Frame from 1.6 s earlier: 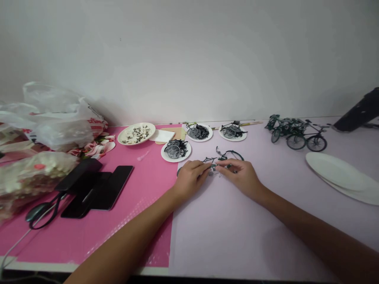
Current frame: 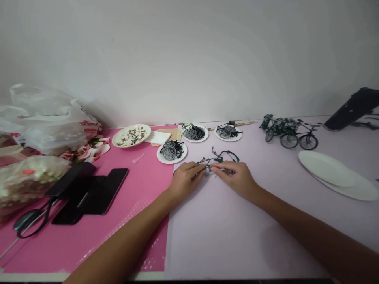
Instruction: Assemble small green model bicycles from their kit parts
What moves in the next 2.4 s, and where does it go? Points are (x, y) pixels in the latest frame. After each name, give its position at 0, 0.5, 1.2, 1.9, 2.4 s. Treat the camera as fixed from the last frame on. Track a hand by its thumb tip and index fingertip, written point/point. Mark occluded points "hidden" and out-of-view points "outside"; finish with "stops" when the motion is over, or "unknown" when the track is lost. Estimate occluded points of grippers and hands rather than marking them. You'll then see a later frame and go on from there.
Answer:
right hand: (213, 169)/(209, 167) (213, 170)/(209, 167) (213, 172)/(208, 168) (214, 168)/(210, 158) (215, 168)/(209, 167)

